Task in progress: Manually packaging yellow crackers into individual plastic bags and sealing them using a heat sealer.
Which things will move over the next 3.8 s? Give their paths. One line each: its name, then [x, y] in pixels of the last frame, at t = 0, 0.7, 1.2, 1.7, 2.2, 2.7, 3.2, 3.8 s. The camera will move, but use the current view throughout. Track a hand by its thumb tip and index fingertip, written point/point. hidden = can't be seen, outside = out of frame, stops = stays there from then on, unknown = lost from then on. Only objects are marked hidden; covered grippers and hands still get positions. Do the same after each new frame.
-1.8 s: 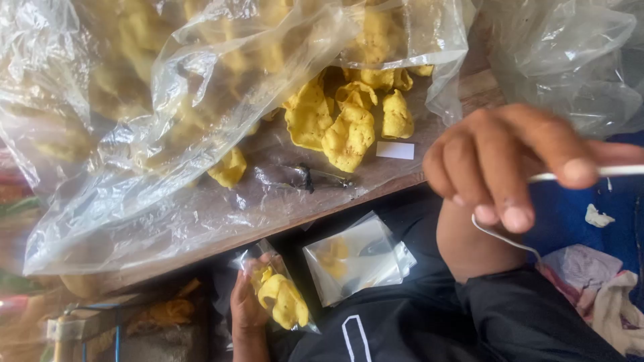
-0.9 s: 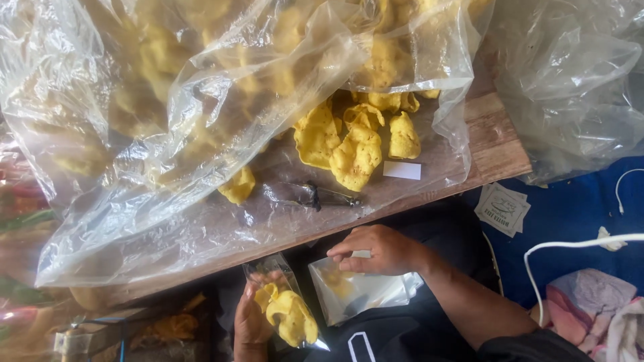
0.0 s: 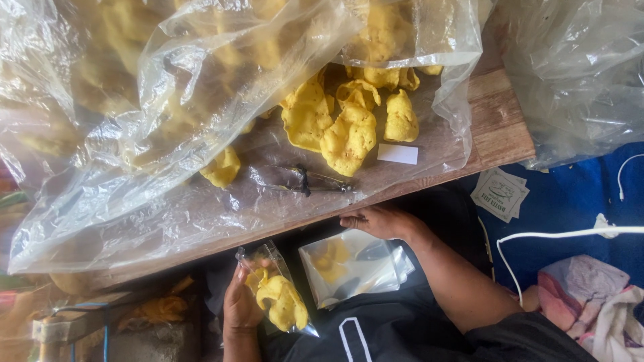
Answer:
right hand: [344, 223]/[344, 221] [344, 218]/[343, 211] [345, 218]/[345, 212] [344, 217]/[344, 214] [345, 219]/[345, 217] [343, 218]/[342, 214] [345, 217]/[343, 210] [344, 218]/[342, 207]

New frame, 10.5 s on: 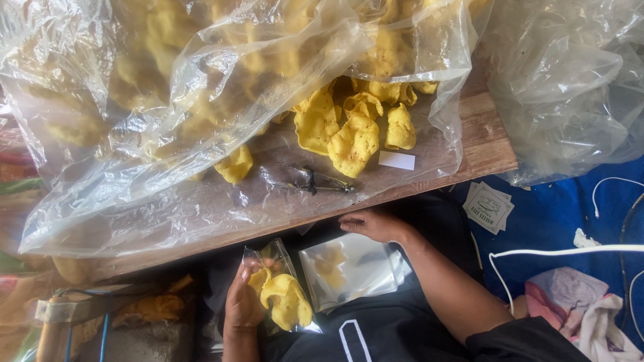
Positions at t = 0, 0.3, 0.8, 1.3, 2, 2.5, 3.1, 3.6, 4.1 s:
small clear bag of yellow crackers: [282, 293] [280, 293] [282, 292] [309, 272] [333, 283] [324, 276] [274, 274] [274, 273] [261, 267]
left hand: [249, 272]/[257, 268] [248, 272]/[256, 268] [247, 270]/[259, 267] [294, 270]/[294, 263] [298, 277]/[297, 279] [328, 293]/[316, 264] [274, 294]/[259, 264] [296, 301]/[252, 261] [282, 288]/[237, 254]
right hand: [345, 228]/[342, 223] [345, 225]/[340, 221] [344, 227]/[341, 222] [330, 277]/[318, 246] [349, 249]/[341, 251] [361, 239]/[342, 249] [396, 190]/[394, 181] [312, 204]/[306, 187] [317, 205]/[318, 178]

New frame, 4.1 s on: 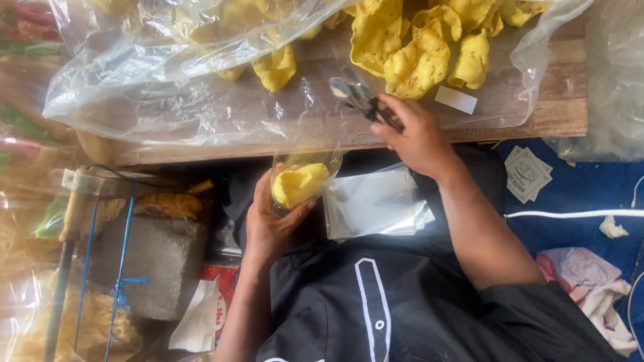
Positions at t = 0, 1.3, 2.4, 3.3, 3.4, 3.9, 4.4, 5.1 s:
small clear bag of yellow crackers: [301, 179] [298, 173] [202, 208] [53, 311] [53, 312] [61, 307] [66, 306] [59, 307]
small metal tongs: [368, 106] [378, 97] [339, 85] stops
left hand: [320, 204]/[278, 161] [284, 181]/[271, 147] [141, 227]/[149, 217] [45, 344]/[30, 350] [40, 349]/[29, 352] outside stops
right hand: [372, 127]/[380, 97] [379, 112]/[386, 81] [191, 154]/[192, 161] [52, 278]/[41, 279] [40, 282]/[32, 283] [2, 276]/[20, 258] [8, 270]/[27, 251] [2, 271]/[25, 251]

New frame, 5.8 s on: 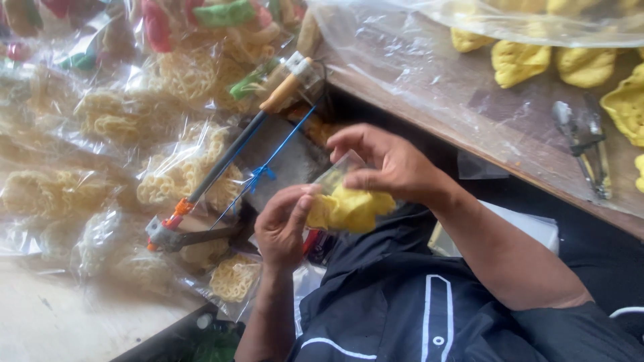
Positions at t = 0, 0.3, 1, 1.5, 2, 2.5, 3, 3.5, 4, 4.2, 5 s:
small clear bag of yellow crackers: [348, 203] [416, 216] hidden hidden hidden hidden hidden hidden hidden hidden hidden
small metal tongs: [585, 144] [585, 144] [587, 156] [574, 155] [569, 156] [593, 166] outside outside outside outside outside
empty clear plastic bag: hidden hidden hidden hidden hidden hidden hidden [571, 260] [587, 239] [591, 236] [577, 235]
left hand: [313, 201]/[313, 194] [374, 210]/[380, 197] [472, 235]/[474, 214] [520, 249]/[532, 225] [534, 246]/[528, 233] [533, 244]/[531, 236] [560, 253]/[559, 249] [552, 251]/[549, 243] [566, 229]/[555, 220] [567, 227]/[554, 215] [549, 229]/[535, 217]
right hand: [343, 188]/[332, 141] [405, 168]/[401, 187] [609, 170]/[639, 154] [592, 180]/[616, 166] [604, 195]/[630, 183] [632, 210]/outside outside outside outside outside outside

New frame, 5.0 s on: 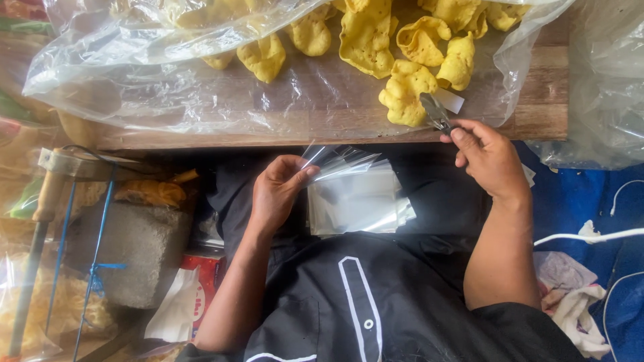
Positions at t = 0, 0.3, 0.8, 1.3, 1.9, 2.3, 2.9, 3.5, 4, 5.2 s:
small metal tongs: [441, 119] [436, 117] [435, 124] [431, 102] [427, 113] [402, 134] [394, 133] [390, 138] [409, 125] [386, 129]
empty clear plastic bag: [338, 163] [337, 163] [328, 162] [332, 162] [332, 163] [335, 168] [338, 171] [340, 178] [339, 171] [339, 177]
large yellow cracker: [409, 93] [405, 95] [404, 102] [401, 98] [384, 98] [361, 117] [354, 118] [351, 123] [368, 109] [351, 117]
left hand: [317, 172]/[310, 166] [309, 169]/[305, 165] [302, 170]/[296, 166] [306, 171]/[300, 169] [306, 170]/[302, 163] [315, 175]/[309, 165] [329, 171]/[322, 161] [316, 167]/[321, 159] [315, 166]/[317, 163] [320, 169]/[327, 161]
right hand: [453, 129]/[450, 120] [445, 139]/[445, 121] [450, 146]/[449, 128] [447, 117]/[441, 106] [439, 139]/[441, 115] [415, 157]/[420, 128] [402, 153]/[407, 130] [399, 159]/[402, 136] [416, 146]/[419, 123] [396, 152]/[398, 134]

